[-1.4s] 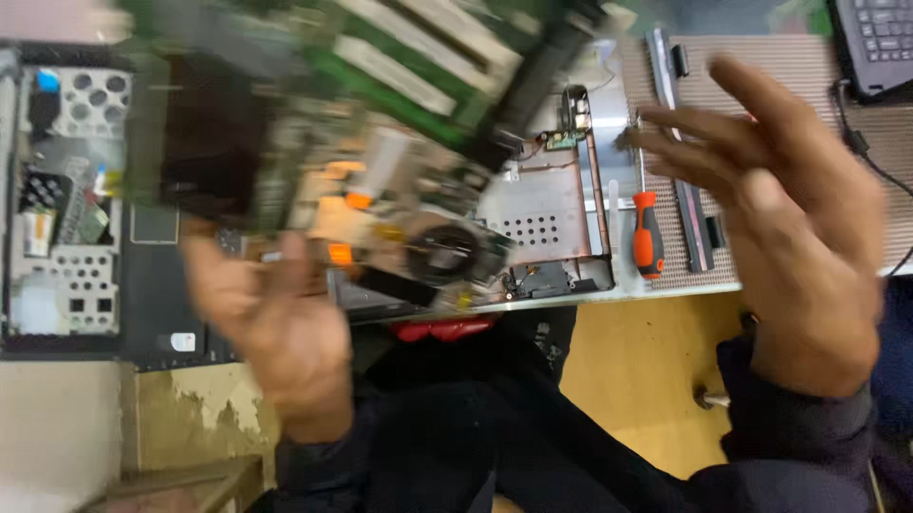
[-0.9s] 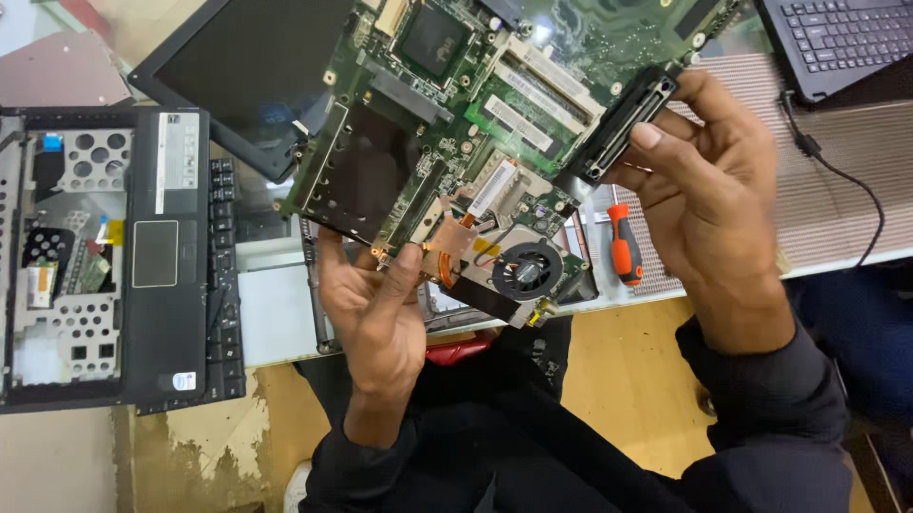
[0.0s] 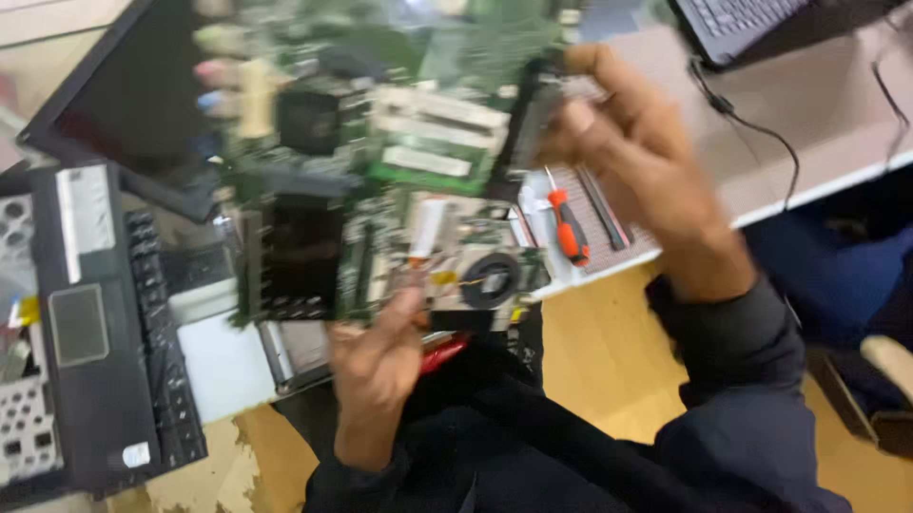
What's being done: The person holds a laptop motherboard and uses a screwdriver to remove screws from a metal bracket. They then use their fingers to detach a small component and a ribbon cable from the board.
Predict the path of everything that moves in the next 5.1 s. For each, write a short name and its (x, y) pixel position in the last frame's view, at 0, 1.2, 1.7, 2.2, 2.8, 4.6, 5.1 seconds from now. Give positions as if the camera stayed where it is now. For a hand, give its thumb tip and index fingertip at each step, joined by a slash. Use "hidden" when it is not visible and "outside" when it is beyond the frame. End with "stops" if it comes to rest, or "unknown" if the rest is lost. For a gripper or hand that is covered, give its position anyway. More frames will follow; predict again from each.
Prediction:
green laptop motherboard: (399, 121) (426, 116) (417, 126) (452, 179) (457, 179) (607, 245) (480, 206)
paintbrush with red-tipped wooden handle: hidden (497, 328) (483, 328) (600, 118) (621, 79) hidden hidden
left hand: (417, 310)/(391, 295) (455, 277)/(411, 229) (443, 305)/(390, 248) (471, 330)/(412, 281) (467, 358)/(455, 334) (582, 330)/(582, 346) (237, 332)/(168, 293)
right hand: (569, 123)/(538, 78) (432, 329)/(407, 302) (421, 338)/(338, 308) (505, 134)/(505, 113) (489, 95)/(536, 94) unknown

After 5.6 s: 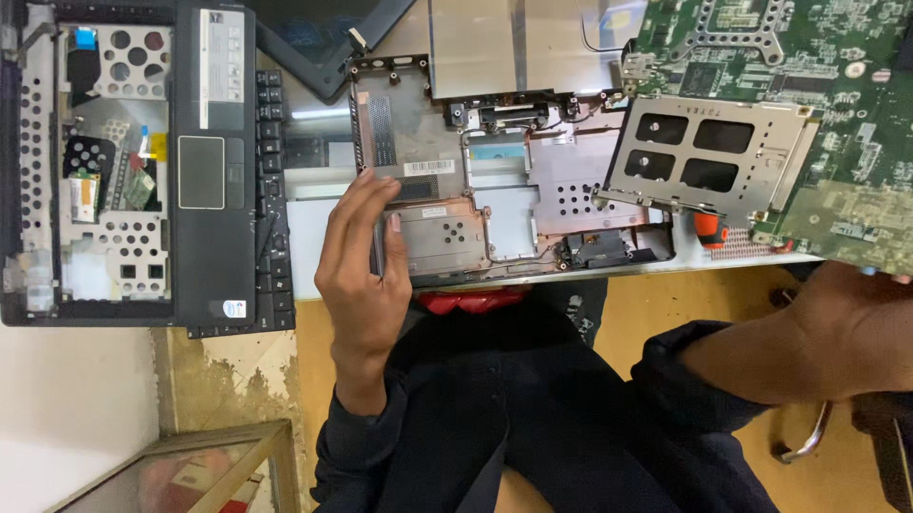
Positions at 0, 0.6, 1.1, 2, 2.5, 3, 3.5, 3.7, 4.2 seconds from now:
green laptop motherboard: (661, 124) (636, 114) (547, 142) (531, 155) (531, 154) (532, 147) (539, 148) (552, 150) (449, 182)
left hand: (390, 223)/(398, 195) (403, 228)/(401, 195) (338, 244)/(349, 201) (363, 241)/(365, 203) (368, 238)/(370, 198) (366, 235)/(374, 199) (369, 230)/(367, 193) (310, 233)/(296, 186) (352, 315)/(335, 311)

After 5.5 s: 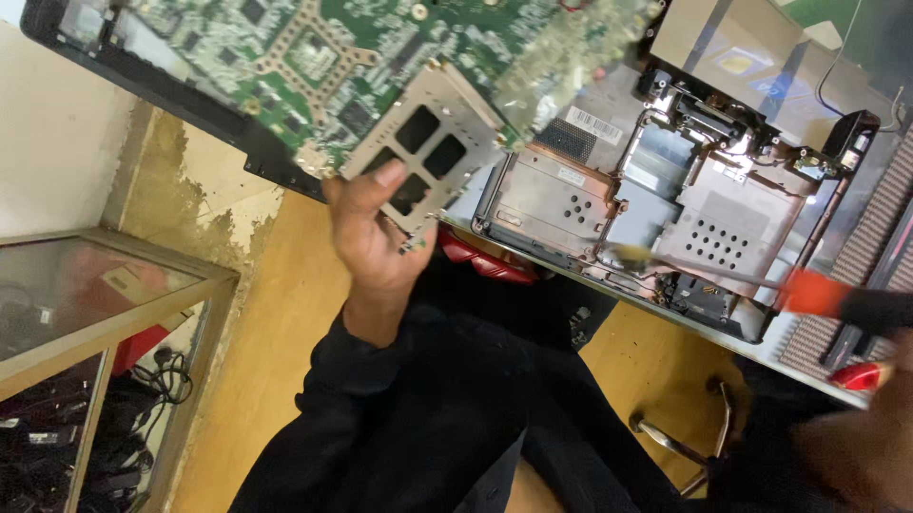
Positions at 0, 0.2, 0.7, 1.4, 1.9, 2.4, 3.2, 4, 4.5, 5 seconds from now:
green laptop motherboard: (421, 36) (467, 37) (511, 59) (523, 66) (531, 60) (530, 64) (501, 60) (498, 51) (486, 44) (475, 50)
orange and black screwdriver: (813, 294) (690, 250) (636, 224) (603, 233) (556, 259) (537, 256) (565, 253) (603, 245) (572, 176) hidden
left hand: (396, 177)/(368, 120) (463, 235)/(427, 187) (480, 247)/(446, 198) (487, 232)/(450, 193) (500, 230)/(464, 194) (497, 221)/(469, 190) (446, 220)/(430, 191) (468, 219)/(432, 191) (435, 190)/(424, 152) (439, 198)/(451, 215)
right hand: (806, 363)/(823, 293) (736, 270)/(783, 253) (669, 221)/(704, 214) (627, 265)/(624, 254) (578, 379)/(564, 279) (570, 369)/(535, 270) (606, 308)/(558, 243) (698, 318)/(611, 239) (625, 251)/(525, 216) (641, 317)/(576, 240)

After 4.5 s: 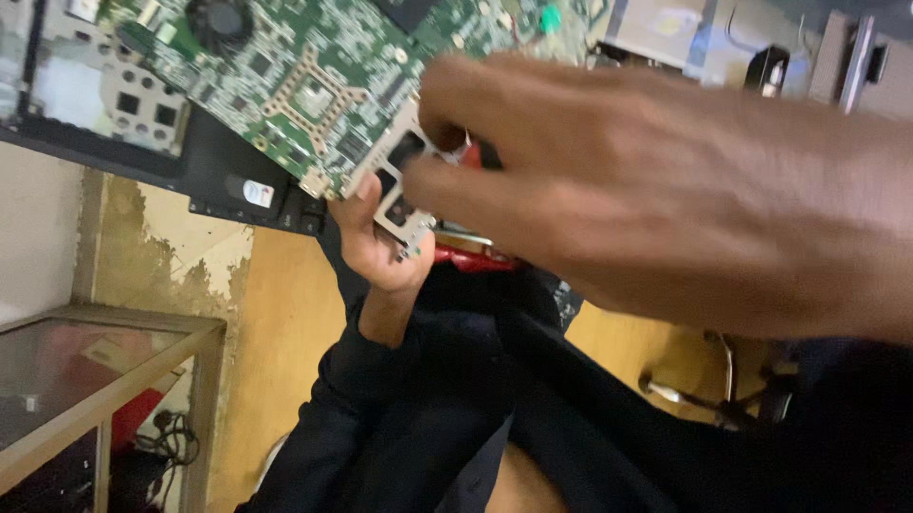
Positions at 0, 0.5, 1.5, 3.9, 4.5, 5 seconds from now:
green laptop motherboard: (392, 50) (372, 57) (552, 57) (409, 61) stops
orange and black screwdriver: (478, 154) hidden hidden (644, 235) (606, 263) (603, 267)
left hand: (378, 199)/(358, 164) (373, 203)/(390, 218) (646, 136)/(649, 118) (424, 251)/(376, 197) (367, 195)/(349, 168) (366, 197)/(342, 161)
right hand: (544, 213)/(440, 199) (573, 271)/(492, 212) (553, 276)/(494, 255) (656, 274)/(642, 221) (636, 306)/(623, 257) (612, 306)/(638, 276)

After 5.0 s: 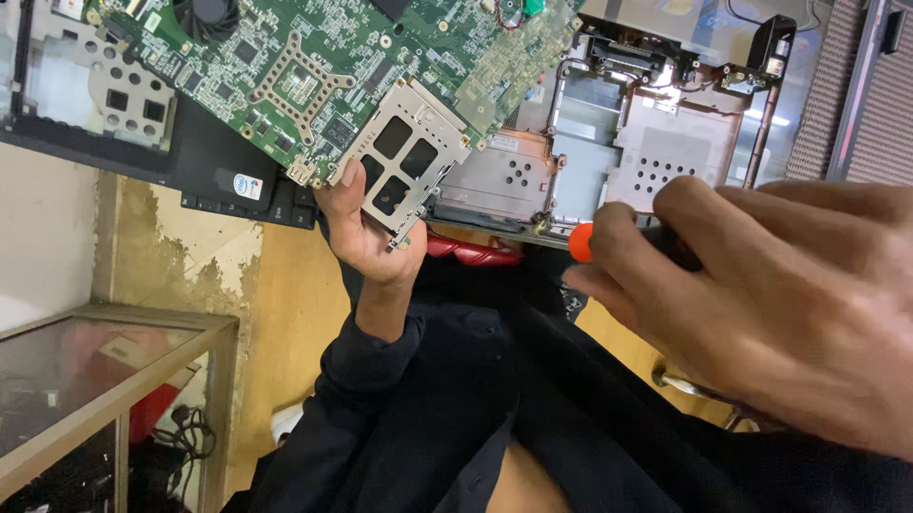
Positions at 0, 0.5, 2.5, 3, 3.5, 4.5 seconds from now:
green laptop motherboard: (388, 40) (389, 40) (389, 40) (404, 40) (447, 66) (658, 102)
orange and black screwdriver: (588, 242) (587, 242) (695, 256) (798, 273) (908, 291) (893, 245)
left hand: (353, 179)/(328, 142) (355, 178)/(345, 152) (363, 199)/(365, 184) (372, 190)/(347, 155) (360, 233)/(322, 178) (491, 105)/(407, 100)
right hand: (598, 283)/(625, 251) (595, 275)/(627, 243) (722, 332)/(746, 247) unknown

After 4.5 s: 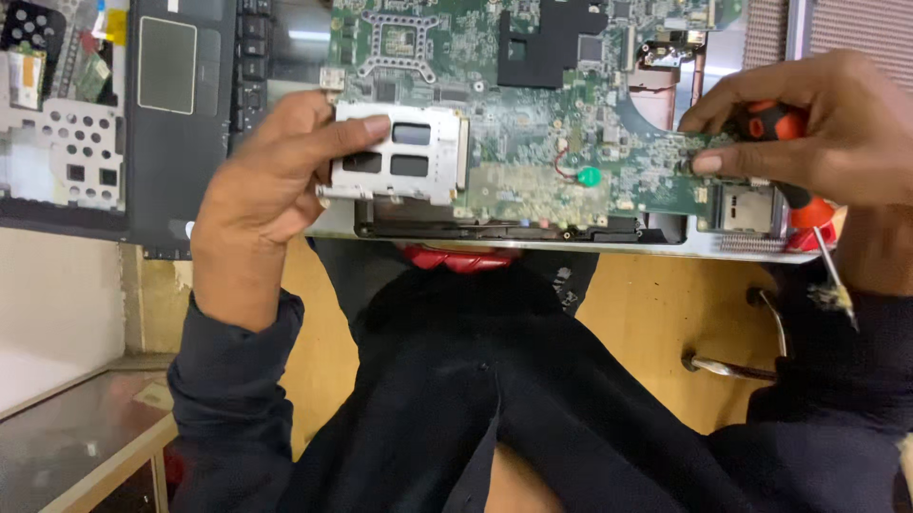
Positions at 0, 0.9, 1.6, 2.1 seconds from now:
green laptop motherboard: (542, 100) (529, 103) (532, 105) (540, 71)
orange and black screwdriver: (806, 204) (768, 199) (740, 199) (787, 201)
left hand: (385, 129)/(304, 137) (383, 139)/(307, 155) (379, 138)/(347, 111) (336, 93)/(318, 43)
right hand: (698, 176)/(686, 139) (663, 170)/(658, 144) (648, 171)/(650, 140) (684, 164)/(681, 129)

